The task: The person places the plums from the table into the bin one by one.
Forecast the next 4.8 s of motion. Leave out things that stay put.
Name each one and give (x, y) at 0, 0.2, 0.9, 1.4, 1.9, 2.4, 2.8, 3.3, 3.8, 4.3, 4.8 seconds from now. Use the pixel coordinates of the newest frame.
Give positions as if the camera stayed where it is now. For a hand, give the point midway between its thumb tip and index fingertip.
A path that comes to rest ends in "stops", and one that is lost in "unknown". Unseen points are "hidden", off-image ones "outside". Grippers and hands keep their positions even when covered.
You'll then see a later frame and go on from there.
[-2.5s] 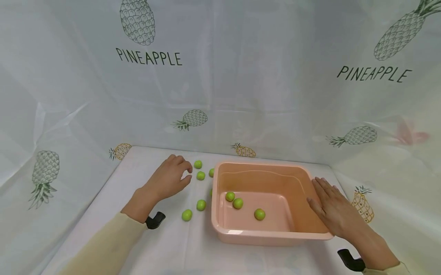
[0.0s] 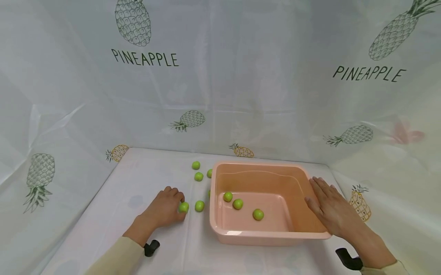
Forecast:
green plum: (184, 207) (182, 195) (223, 174) (239, 195) (238, 200) (236, 202) (236, 202) (230, 216) stops
left hand: (181, 211) (181, 199) (222, 178) (239, 198) (238, 202) (236, 204) (235, 204) (235, 205) (237, 203) (222, 172) (195, 177)

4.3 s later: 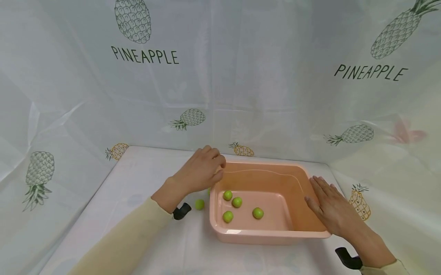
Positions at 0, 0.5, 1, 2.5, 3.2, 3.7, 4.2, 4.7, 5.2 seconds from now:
green plum: (199, 205) (199, 205) (199, 205) (198, 164) (255, 189) (256, 201) (254, 203) (253, 204) (250, 218)
left hand: (222, 171) (195, 176) (196, 197) (197, 168) (254, 190) (258, 203) (255, 205) stops

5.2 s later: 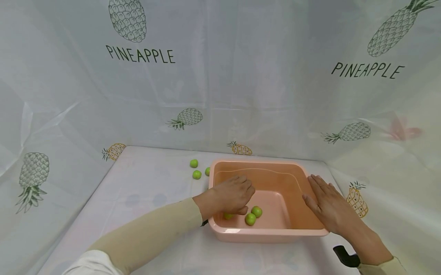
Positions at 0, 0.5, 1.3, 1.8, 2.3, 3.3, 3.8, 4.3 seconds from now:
green plum: (197, 175) (197, 175) (197, 175) (197, 175) (197, 175) (198, 176) (195, 164) (204, 147)
left hand: (250, 202) (250, 197) (216, 153) (196, 161) (195, 172) (195, 176) (192, 167) (203, 151)

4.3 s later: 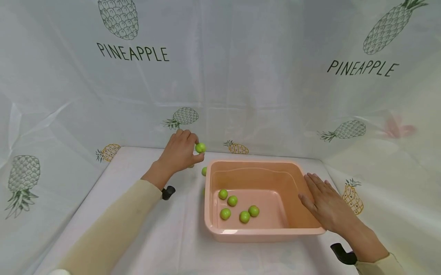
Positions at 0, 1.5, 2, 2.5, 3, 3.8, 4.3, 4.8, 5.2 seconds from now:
green plum: (200, 147) (244, 192) (246, 195) (246, 195) (242, 206) stops
left hand: (199, 151) (245, 192) (246, 195) (247, 195) (247, 193) (207, 151) (198, 183) (206, 192) (205, 191)

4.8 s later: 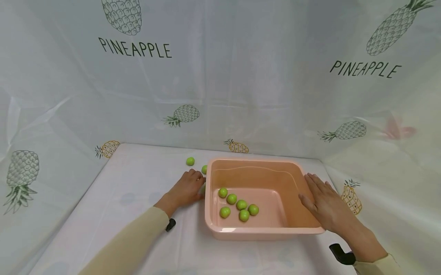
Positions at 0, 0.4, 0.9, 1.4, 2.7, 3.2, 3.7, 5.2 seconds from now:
green plum: (203, 189) (203, 187) (194, 175) (190, 160) (233, 186) (231, 186) (218, 198) (218, 198)
left hand: (206, 190) (205, 189) (192, 176) (188, 162) (232, 190) (230, 188) (231, 187) (188, 157)

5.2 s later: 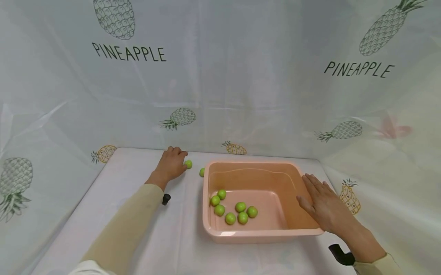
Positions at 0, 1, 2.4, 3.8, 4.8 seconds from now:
green plum: (188, 164) (190, 164) (195, 152) (239, 185) (237, 188)
left hand: (185, 160) (187, 166) (195, 154) (240, 189) (239, 191)

